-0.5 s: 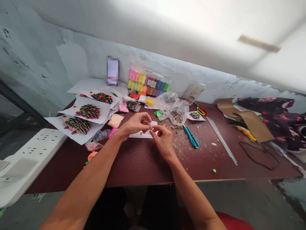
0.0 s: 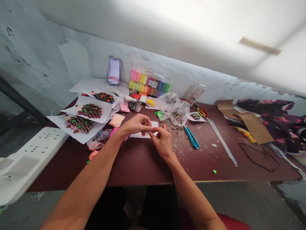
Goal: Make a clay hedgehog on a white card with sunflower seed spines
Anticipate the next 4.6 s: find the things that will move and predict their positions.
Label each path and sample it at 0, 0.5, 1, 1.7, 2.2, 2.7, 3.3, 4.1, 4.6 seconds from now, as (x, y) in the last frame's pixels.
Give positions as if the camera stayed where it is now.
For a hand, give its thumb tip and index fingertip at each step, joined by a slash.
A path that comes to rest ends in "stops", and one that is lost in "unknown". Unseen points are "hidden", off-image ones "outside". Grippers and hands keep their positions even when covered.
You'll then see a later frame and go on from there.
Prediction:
small clear bag of brown clay: (146, 129) (146, 130) (145, 130) (131, 136) stops
left hand: (153, 130)/(151, 128) (152, 130)/(152, 129) (146, 126)/(151, 127) (136, 130)/(137, 133) stops
right hand: (150, 132)/(149, 132) (152, 131)/(151, 135) (156, 127)/(153, 127) (152, 133)/(150, 135) (150, 132)/(149, 133) (151, 135)/(148, 133) (151, 135)/(149, 135) stops

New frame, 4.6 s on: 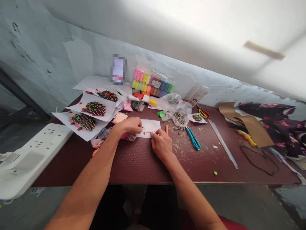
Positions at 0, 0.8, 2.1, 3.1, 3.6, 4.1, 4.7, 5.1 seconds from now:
small clear bag of brown clay: (132, 137) (132, 137) (132, 137) (133, 135) (145, 131) (147, 130) (147, 112) (147, 115)
left hand: (137, 131)/(138, 134) (138, 131)/(138, 134) (137, 131)/(138, 134) (140, 129)/(141, 132) (153, 130)/(154, 129) (152, 130)/(150, 131) (136, 109)/(138, 109) (133, 114)/(138, 112)
right hand: (153, 137)/(150, 136) (152, 139)/(149, 135) (154, 138)/(150, 134) (149, 137)/(145, 132) (150, 133)/(149, 136) unknown

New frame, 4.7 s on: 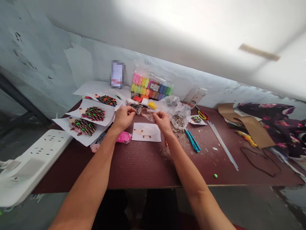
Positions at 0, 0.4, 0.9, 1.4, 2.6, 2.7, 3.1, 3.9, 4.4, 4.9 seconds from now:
small clear bag of black clay: (137, 109) (137, 109) (136, 109) (136, 107) (140, 116) stops
left hand: (135, 112)/(137, 112) (132, 118)/(137, 115) (132, 117)/(137, 115) (139, 109)/(136, 104) (147, 120)/(144, 119) (148, 120)/(145, 119) (148, 121)/(144, 120) (150, 121)/(144, 118) (146, 122)/(144, 119) (146, 122)/(145, 120)
right hand: (153, 113)/(153, 118) (154, 116)/(152, 116) (142, 108)/(144, 111) (145, 107)/(144, 111) (151, 123)/(144, 121) (149, 122)/(145, 121) (145, 125)/(144, 125) stops

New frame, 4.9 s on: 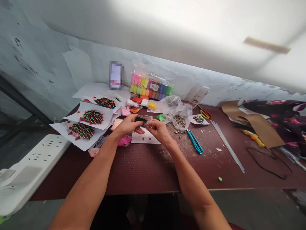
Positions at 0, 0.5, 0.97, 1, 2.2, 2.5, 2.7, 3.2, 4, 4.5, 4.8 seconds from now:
small clear bag of black clay: (141, 119) (141, 121) (141, 122) (141, 122) (131, 115) (135, 116) stops
tiny piece of black clay: hidden hidden hidden hidden (156, 119) (159, 129) (159, 131) (157, 134) stops
left hand: (145, 124)/(144, 121) (147, 126)/(145, 123) (145, 126)/(145, 123) (146, 126)/(145, 124) (131, 118)/(129, 108) (131, 117)/(133, 107) (134, 118)/(137, 113) (134, 122)/(137, 121) (135, 124)/(137, 122) stops
right hand: (146, 127)/(143, 127) (148, 130)/(142, 129) (148, 131)/(142, 130) (148, 131)/(142, 130) (155, 121)/(155, 122) (159, 130)/(158, 131) (160, 132)/(157, 133) (159, 135)/(156, 136) (157, 136)/(155, 136) (158, 137)/(156, 137) (159, 138)/(156, 138)

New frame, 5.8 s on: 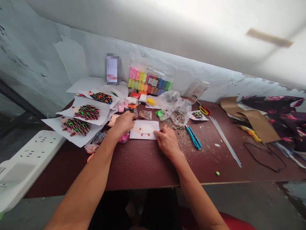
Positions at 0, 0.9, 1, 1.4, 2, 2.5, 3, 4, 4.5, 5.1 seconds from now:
right hand: (157, 135)/(154, 134) (161, 134)/(155, 132) (160, 134)/(155, 133) (163, 131)/(158, 127) (160, 132)/(156, 131) (160, 132)/(155, 132) (161, 134)/(155, 128) (162, 133)/(157, 127) (164, 130)/(159, 129) (162, 128)/(160, 131)

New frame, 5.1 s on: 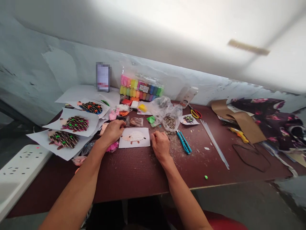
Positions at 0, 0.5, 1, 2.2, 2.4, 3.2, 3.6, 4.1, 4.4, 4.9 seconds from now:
right hand: (153, 134)/(151, 137) (165, 132)/(166, 133) (166, 134)/(167, 132) (160, 128)/(156, 127) (165, 132)/(164, 132) (165, 128)/(164, 126) (165, 128)/(163, 128) (166, 127)/(163, 125) (165, 125)/(163, 125) (161, 131)/(159, 128)

